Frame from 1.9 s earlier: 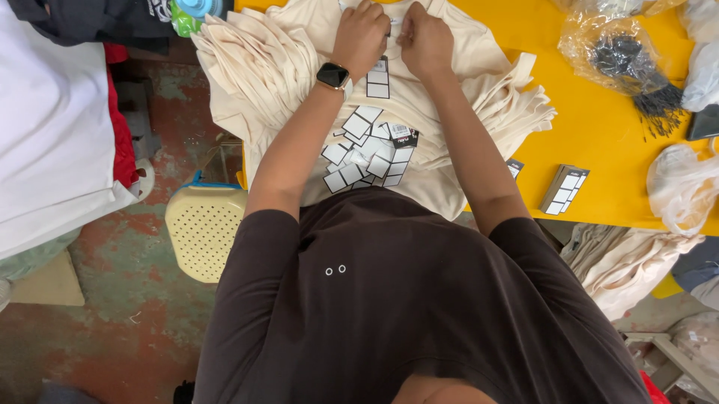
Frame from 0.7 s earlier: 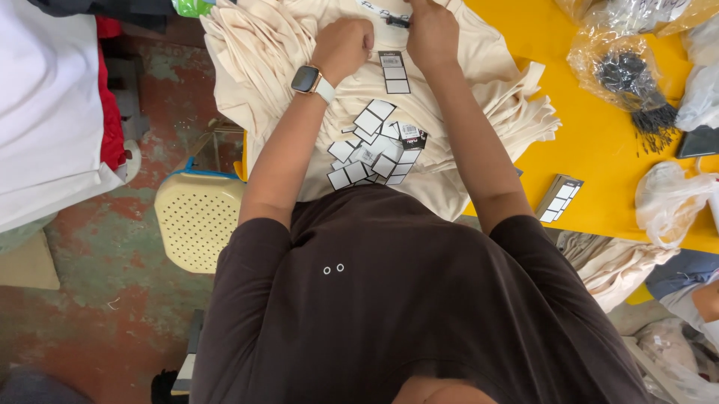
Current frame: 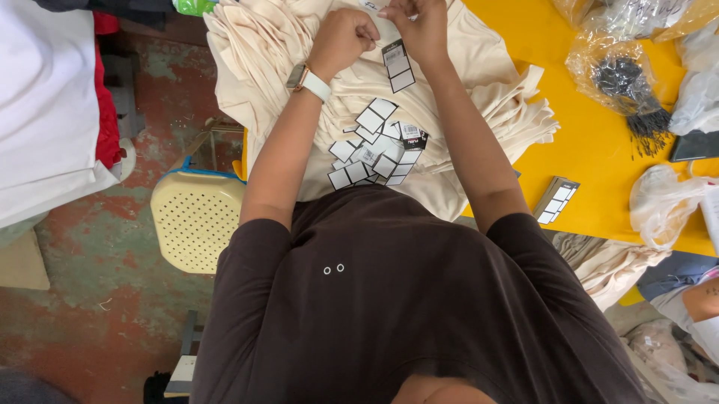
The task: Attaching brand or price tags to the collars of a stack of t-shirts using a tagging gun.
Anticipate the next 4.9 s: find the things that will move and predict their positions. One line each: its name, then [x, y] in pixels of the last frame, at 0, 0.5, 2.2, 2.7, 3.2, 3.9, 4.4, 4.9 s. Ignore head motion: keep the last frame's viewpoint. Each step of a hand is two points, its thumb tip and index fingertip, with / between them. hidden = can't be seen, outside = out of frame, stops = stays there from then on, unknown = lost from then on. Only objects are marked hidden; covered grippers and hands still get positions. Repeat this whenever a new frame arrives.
long black-and-white hang tag: [399, 65] [401, 71] [470, 74] [393, 144] stops
cream t-shirt: [470, 54] [471, 60] [432, 21] [435, 121] [419, 106] [403, 110] [452, 123] [452, 123]
cream t-shirt: hidden hidden hidden [352, 52] [352, 52] [448, 56] [450, 59] [453, 63]
left hand: [372, 43]/[377, 42] [379, 38]/[378, 37] outside [330, 139]/[345, 116] [319, 122]/[336, 102] outside [348, 52]/[349, 36] [481, 200]/[492, 196]
right hand: [381, 8]/[393, 16] [396, 37]/[390, 26] [463, 42]/[462, 26] [441, 95]/[430, 36] [423, 75]/[399, 32] [424, 161]/[425, 146] [542, 156]/[548, 148] [514, 165]/[526, 168]

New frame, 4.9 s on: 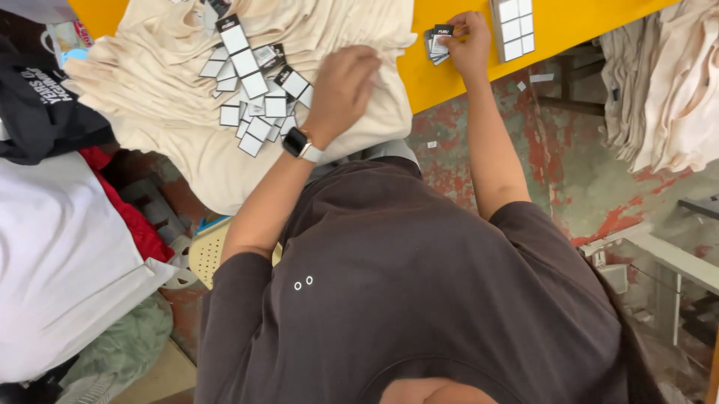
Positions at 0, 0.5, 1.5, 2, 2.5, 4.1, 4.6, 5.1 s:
long black-and-white hang tag: hidden [506, 39] [486, 48] [466, 49] [460, 10] [221, 47] [259, 76] [258, 81]
small barcode tag: [443, 37] [449, 66] [494, 22] [470, 21] outside [211, 18] hidden hidden
cream t-shirt: [157, 17] [157, 17] [157, 17] [157, 17] [157, 17] [157, 17] outside outside
left hand: [370, 74]/[378, 63] [444, 57]/[437, 55] [492, 11]/outside [467, 6]/outside outside [196, 1]/[195, 3] [238, 37]/[243, 32] [235, 42]/[238, 45]
right hand: [441, 32]/[450, 24] [507, 13]/outside outside unknown

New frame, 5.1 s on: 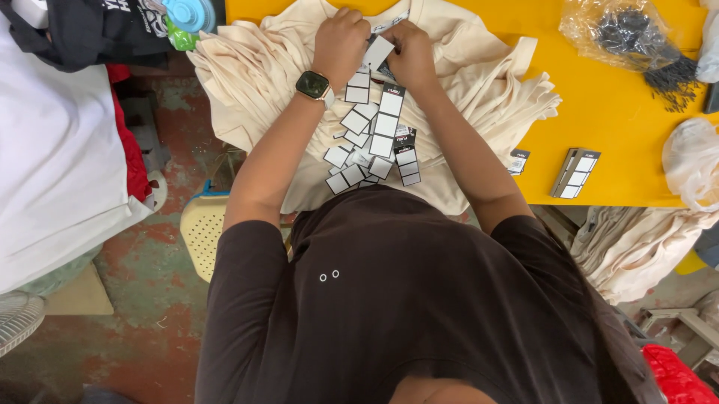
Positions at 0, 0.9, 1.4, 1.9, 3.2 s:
long black-and-white hang tag: [358, 83] [358, 75] [367, 68] [370, 67] [385, 77]
left hand: [356, 36]/[359, 43] [365, 34]/[361, 35] [347, 29]/[345, 33] [326, 21]/[328, 23] [350, 33]/[333, 16]
right hand: [393, 49]/[378, 45] [386, 39]/[384, 22] [385, 37]/[367, 17] [345, 16]/[346, 16] [352, 20]/[351, 31]

